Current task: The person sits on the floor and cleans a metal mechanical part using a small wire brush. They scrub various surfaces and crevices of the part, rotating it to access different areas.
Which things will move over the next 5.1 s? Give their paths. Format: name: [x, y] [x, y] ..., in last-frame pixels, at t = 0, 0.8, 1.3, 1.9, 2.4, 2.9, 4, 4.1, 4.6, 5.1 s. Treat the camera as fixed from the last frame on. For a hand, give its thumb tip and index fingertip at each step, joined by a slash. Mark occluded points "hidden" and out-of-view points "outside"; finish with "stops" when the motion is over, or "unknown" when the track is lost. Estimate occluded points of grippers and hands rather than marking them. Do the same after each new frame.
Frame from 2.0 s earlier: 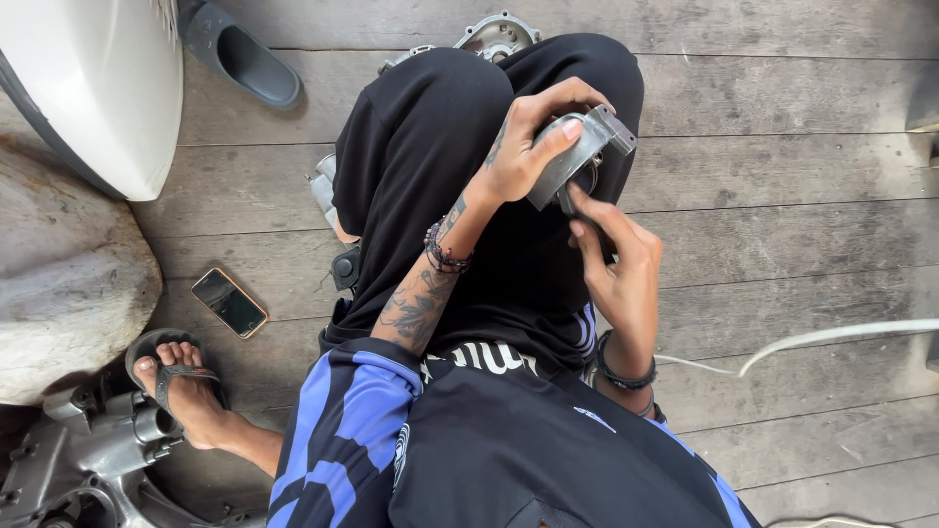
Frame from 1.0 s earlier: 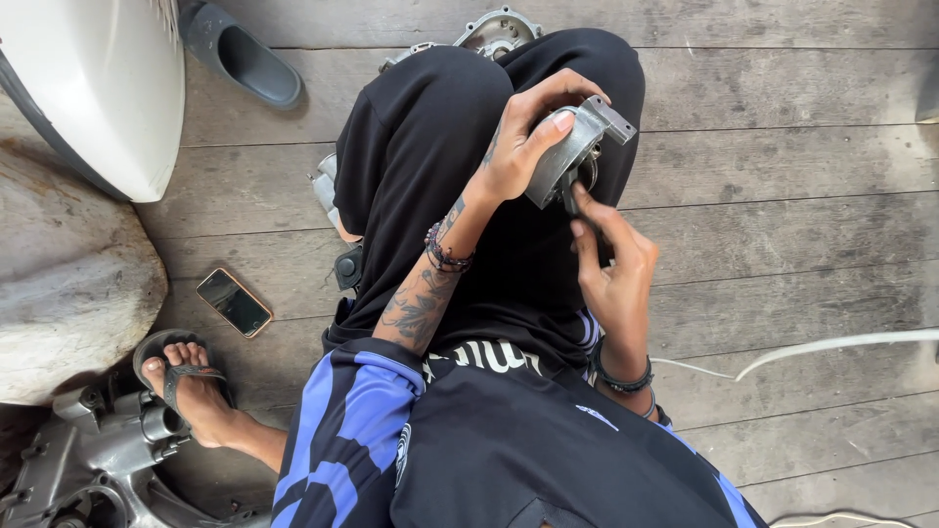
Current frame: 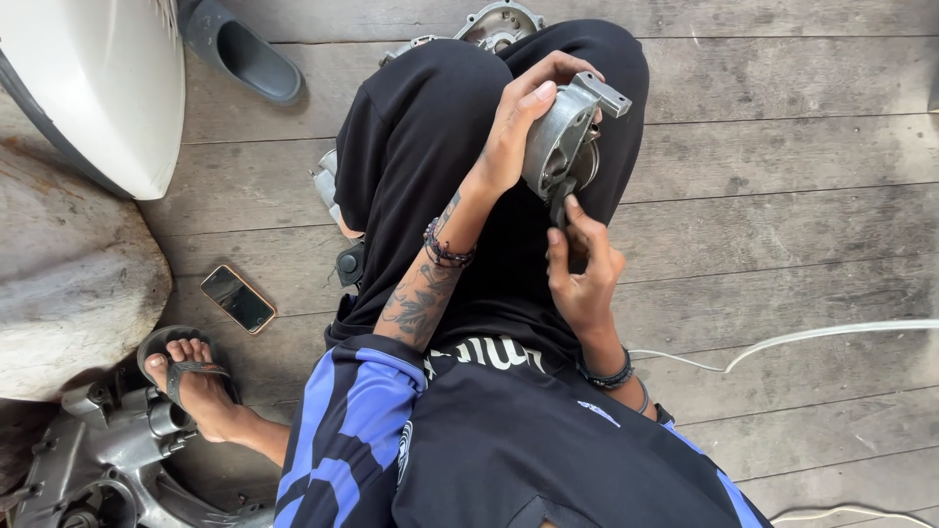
small dark wire brush: [559, 216] [579, 185] [558, 213] [556, 214] [559, 215] [563, 203] [557, 208] [562, 202] [554, 219] [563, 218]
right hand: [556, 230]/[571, 201] [577, 200]/[592, 173] [558, 229]/[569, 201] [555, 229]/[566, 202] [559, 229]/[568, 202] [562, 215]/[573, 186] [551, 216]/[570, 193] [558, 213]/[578, 189] [556, 232]/[566, 205] [566, 232]/[564, 203]

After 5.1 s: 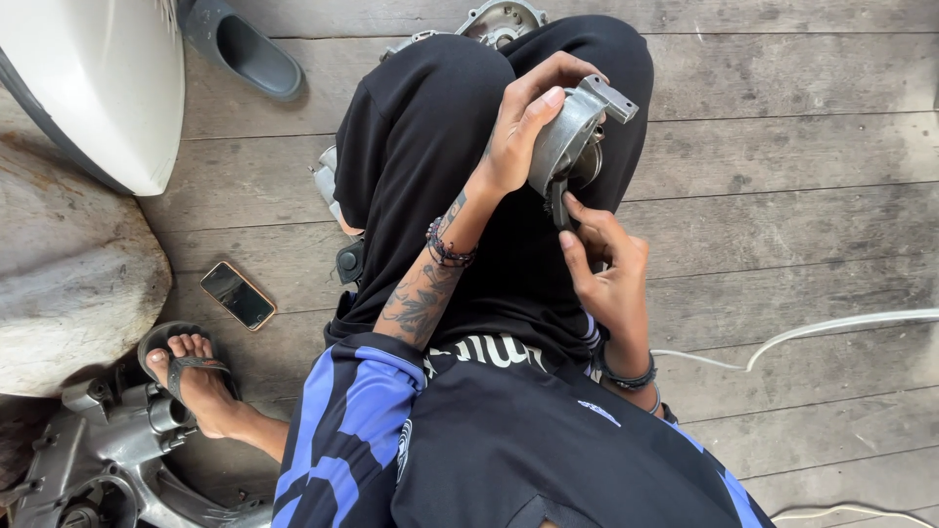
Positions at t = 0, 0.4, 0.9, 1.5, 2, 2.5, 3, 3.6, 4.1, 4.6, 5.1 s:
grey metal mechanical part: [575, 135] [578, 133] [579, 136] [571, 133] [576, 132] [574, 132] [574, 132] [575, 134] [575, 130] [572, 133] [568, 117]
small dark wire brush: [563, 219] [568, 214] [569, 220] [563, 216] [584, 183] [591, 173] [590, 175] [593, 189] [592, 193] [594, 161] [640, 202]
left hand: [563, 90]/[602, 86] [564, 87]/[601, 83] [567, 94]/[605, 87] [553, 78]/[597, 80] [557, 83]/[597, 79] [557, 81]/[594, 77] [558, 87]/[595, 78] [561, 89]/[592, 80] [559, 90]/[581, 67] [563, 90]/[585, 74] [549, 78]/[581, 45]
right hand: [566, 232]/[564, 204] [570, 227]/[570, 196] [571, 232]/[571, 201] [562, 228]/[569, 201] [580, 194]/[596, 169] [583, 183]/[601, 159] [579, 180]/[599, 158] [583, 195]/[605, 173] [584, 197]/[604, 174] [586, 172]/[607, 142] [664, 196]/[686, 159]

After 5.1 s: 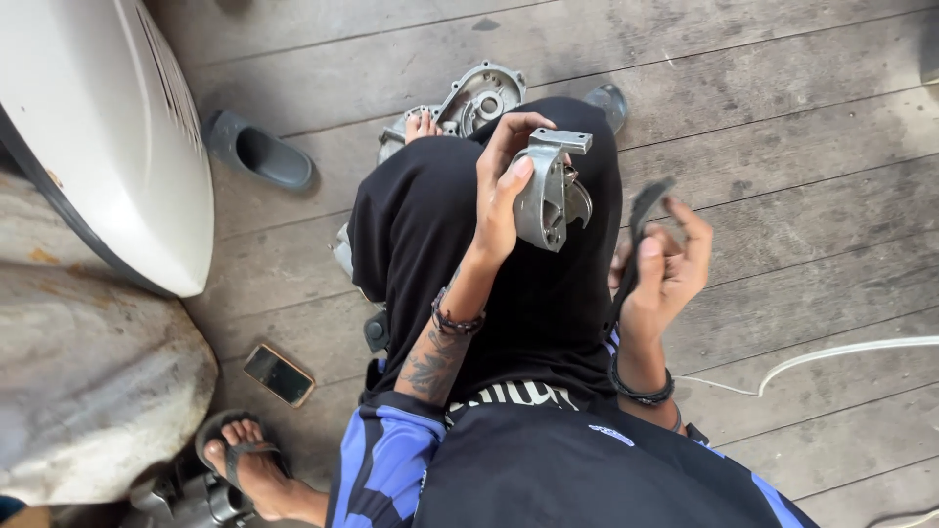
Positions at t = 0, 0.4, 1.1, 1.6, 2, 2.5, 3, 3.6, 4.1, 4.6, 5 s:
grey metal mechanical part: [552, 189] [579, 170] [544, 182] [541, 190] [798, 181] [749, 328] [738, 344] [732, 386] [749, 425] [736, 417] [720, 409]
small dark wire brush: [634, 246] [687, 219] [581, 239] [587, 241] [806, 277] [778, 397] [755, 410] [738, 419] [720, 419] [687, 411] [673, 404]
left hand: [528, 164]/[552, 127] [560, 161]/[583, 88] [513, 156]/[521, 126] [519, 148]/[544, 124] [813, 200]/[846, 96] [756, 308]/[775, 272] [750, 367]/[769, 280] [729, 447]/[760, 336] [735, 491]/[778, 369] [723, 428]/[764, 358] [705, 409]/[758, 358]
right hand: [654, 238]/[668, 202] [698, 226]/[711, 202] [573, 246]/[579, 241] [581, 242]/[585, 238] [796, 289]/[815, 275] [758, 408]/[780, 398] [745, 415]/[752, 410] [718, 424]/[736, 414] [712, 424]/[686, 451] [682, 429]/[668, 455] [674, 419]/[676, 453]

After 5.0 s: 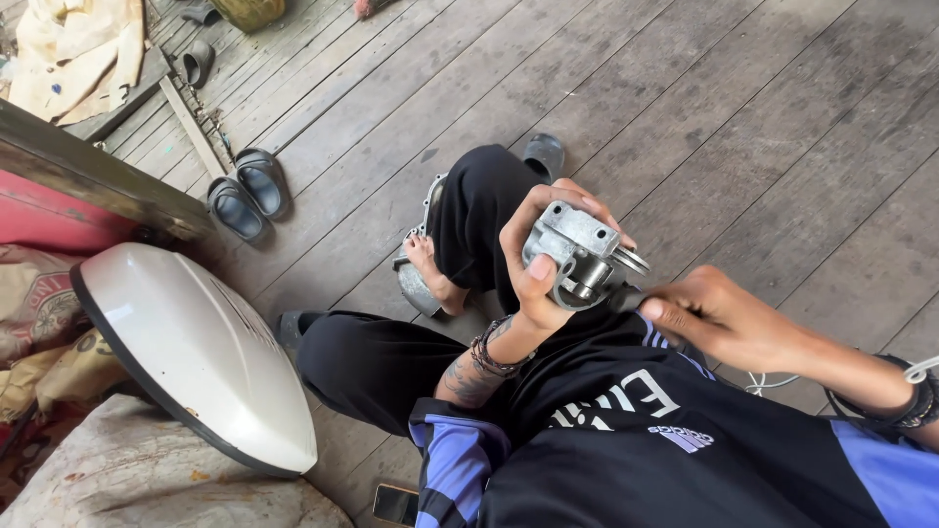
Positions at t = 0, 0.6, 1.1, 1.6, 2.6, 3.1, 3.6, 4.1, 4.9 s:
grey metal mechanical part: [581, 255] [588, 271] [586, 269] [563, 237] [523, 207] [547, 213] [548, 221] [543, 236] [528, 237]
small dark wire brush: [641, 301] [663, 297] [660, 291] [634, 256] [674, 209] [643, 257] [640, 234] [641, 245] [634, 272]
left hand: [554, 255]/[592, 216] [561, 279]/[603, 231] [561, 274]/[606, 227] [537, 243]/[561, 199] [471, 172]/[537, 156] [519, 166]/[575, 142] [506, 177]/[548, 155] [505, 191]/[542, 172] [476, 192]/[506, 170]
right hand: [642, 307]/[677, 338] [665, 301]/[681, 334] [659, 302]/[674, 336] [631, 280]/[636, 260] [699, 217]/[690, 227] [664, 268]/[673, 264] [657, 245]/[660, 247] [657, 260]/[666, 256] [649, 285]/[663, 282]

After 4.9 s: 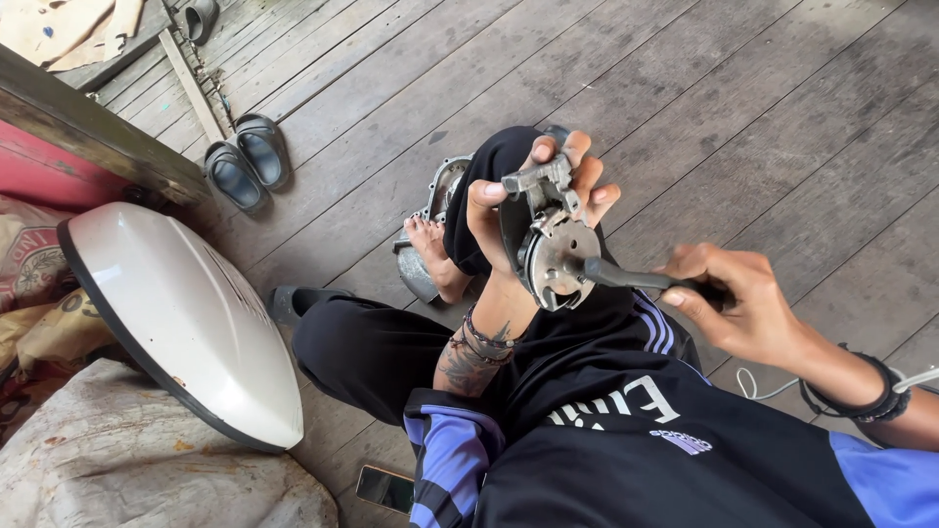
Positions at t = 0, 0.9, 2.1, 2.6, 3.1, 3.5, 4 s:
grey metal mechanical part: [552, 238] [567, 250] [582, 253] [561, 247] [568, 261] [566, 259] [583, 266]
small dark wire brush: [653, 280] [669, 278] [671, 300] [675, 289] [693, 280] [706, 287] [698, 278]
left hand: [502, 186]/[535, 165] [535, 207]/[572, 184] [564, 213]/[607, 187] [536, 220]/[571, 184] [550, 270]/[570, 221] [566, 277]/[562, 234] [606, 284]/[593, 252]
right hand: [668, 295]/[682, 293] [683, 290]/[691, 278] [689, 314]/[694, 299] [692, 302]/[701, 286] [704, 295]/[712, 284] [716, 301]/[722, 286] [696, 294]/[711, 276]

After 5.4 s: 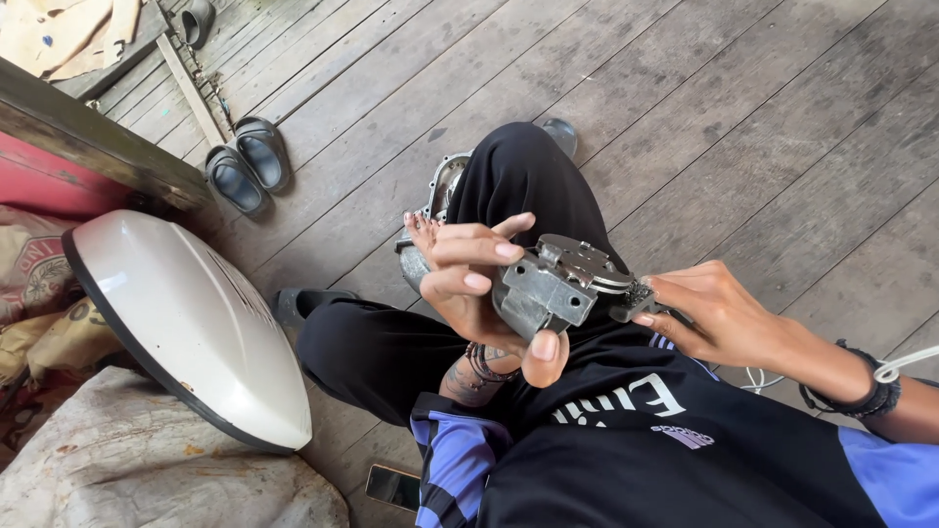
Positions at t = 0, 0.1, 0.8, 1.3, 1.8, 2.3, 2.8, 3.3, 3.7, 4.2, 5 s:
grey metal mechanical part: [555, 287] [555, 289] [570, 295] [595, 302] [567, 294] [561, 305] [551, 299] [539, 306] [549, 305] [550, 299] [548, 292]
small dark wire brush: [646, 304] [649, 308] [646, 309] [649, 306] [651, 303] [659, 303] [662, 294] [654, 296] [641, 314] stops
left hand: [544, 330]/[483, 277] [543, 328]/[479, 282] [554, 341]/[509, 293] [610, 352]/[554, 319] [562, 338]/[517, 293] [541, 362]/[503, 298] [538, 349]/[494, 288] [518, 356]/[478, 294] [534, 350]/[493, 295] [533, 335]/[490, 267] [529, 333]/[500, 277]
right hand: [635, 316]/[639, 297] [635, 323]/[647, 306] [638, 324]/[651, 323] [656, 333]/[657, 325] [647, 322]/[647, 307] [652, 323]/[633, 298] [665, 313]/[635, 291] [677, 309]/[646, 278] [659, 325]/[645, 344] [668, 320]/[647, 327] [665, 312]/[674, 324]

